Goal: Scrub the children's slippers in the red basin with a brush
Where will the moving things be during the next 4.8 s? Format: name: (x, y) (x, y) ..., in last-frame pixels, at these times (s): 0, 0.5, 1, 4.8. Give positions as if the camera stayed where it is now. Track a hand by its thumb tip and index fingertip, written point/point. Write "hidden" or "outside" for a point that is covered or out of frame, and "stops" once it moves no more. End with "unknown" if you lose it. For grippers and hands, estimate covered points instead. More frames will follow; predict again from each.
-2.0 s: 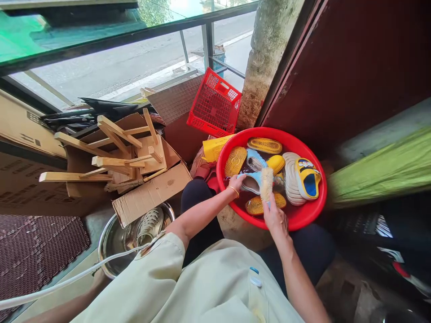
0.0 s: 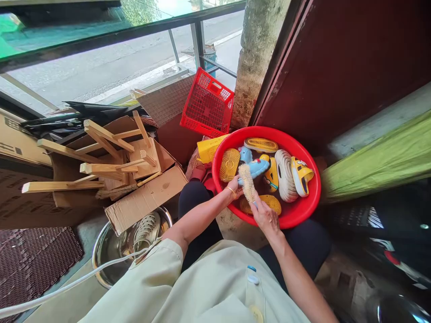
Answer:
scrub brush: (249, 186) (252, 179) (264, 173) (284, 182)
light blue child's slipper: hidden (258, 166) hidden (256, 181)
right hand: (254, 202)/(256, 189) (256, 196)/(258, 184) (261, 192)/(266, 183) (284, 198)/(283, 193)

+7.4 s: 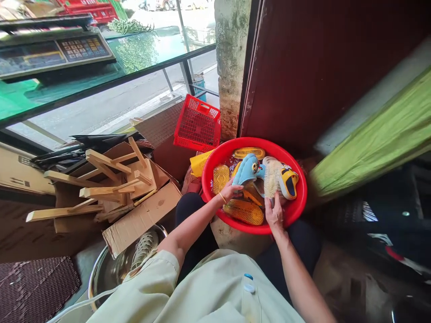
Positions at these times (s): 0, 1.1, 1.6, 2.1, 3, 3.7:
scrub brush: (271, 184) (247, 188) (234, 195) (235, 199) (251, 195) (246, 206)
light blue child's slipper: (246, 170) (263, 183) stops
left hand: (244, 188)/(242, 174) (229, 183)/(238, 187) unknown
right hand: (266, 200)/(273, 191) (248, 204)/(249, 194) (241, 210)/(242, 199) (244, 215)/(244, 202) (254, 214)/(254, 203) (251, 223)/(252, 211)

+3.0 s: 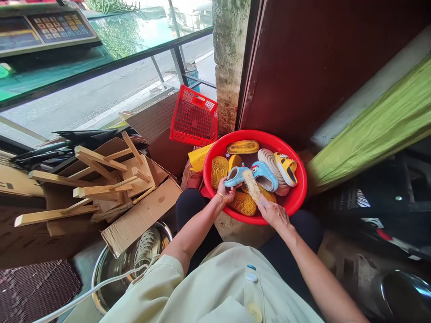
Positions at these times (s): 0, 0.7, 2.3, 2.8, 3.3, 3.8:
scrub brush: (253, 188) (248, 199) hidden (269, 182) (276, 185) (282, 188)
light blue child's slipper: (236, 177) (242, 177) (243, 173) (247, 174) (245, 169) (262, 169)
left hand: (227, 177)/(236, 180) (239, 182)/(240, 180) (239, 190)/(239, 174) (254, 192)/(243, 165) (252, 180)/(244, 159) (260, 166)/(257, 164)
right hand: (257, 206)/(256, 195) (255, 214)/(254, 204) unknown

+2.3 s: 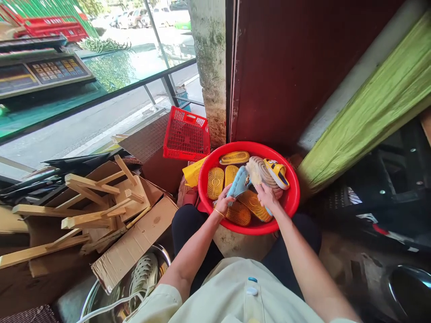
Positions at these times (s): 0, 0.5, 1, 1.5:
scrub brush: hidden (262, 188) (269, 191) (275, 193)
light blue child's slipper: (238, 182) (241, 183) (239, 178) (256, 176)
left hand: (235, 199)/(234, 184) (249, 200)/(236, 174) (246, 188)/(237, 168) (254, 173)/(250, 172)

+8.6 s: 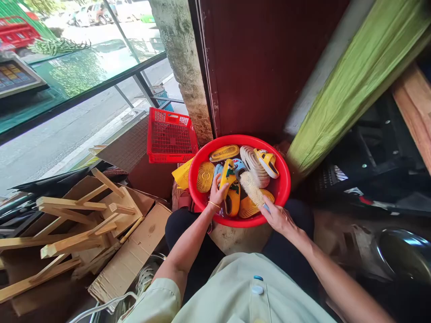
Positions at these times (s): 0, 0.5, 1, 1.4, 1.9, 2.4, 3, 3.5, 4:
scrub brush: (253, 190) (250, 181) (251, 183) (252, 185) (253, 185) (254, 184) (230, 195) (236, 174) (246, 170)
yellow child's clog slipper: (228, 174) (230, 170) (248, 199) (242, 201) (242, 201) (242, 201) hidden hidden hidden
yellow slipper with teal trim: (205, 177) (205, 177) (205, 177) (207, 171) (212, 179) (218, 167) (223, 179) (226, 187) (229, 187)
left hand: (228, 182)/(221, 174) (237, 186)/(223, 163) (250, 196)/(250, 190) (216, 179)/(202, 172) (218, 181)/(209, 179) (215, 168)/(209, 161) unknown
right hand: (262, 207)/(261, 196) (252, 193)/(252, 182) unknown

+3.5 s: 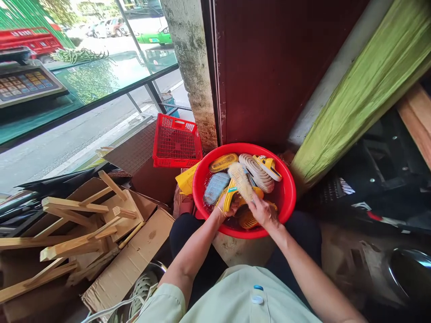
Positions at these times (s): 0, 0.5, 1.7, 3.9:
scrub brush: (241, 183) (251, 180) (250, 188) (244, 197)
yellow cartoon slide slipper: (223, 162) (223, 162) (226, 157) (241, 180)
left hand: (232, 189)/(240, 197) (239, 196)/(242, 202) (224, 173)/(219, 162) (230, 186)/(237, 190)
right hand: (249, 201)/(251, 190) (255, 196)/(255, 188) (256, 199)/(253, 198) (247, 213)/(246, 205)

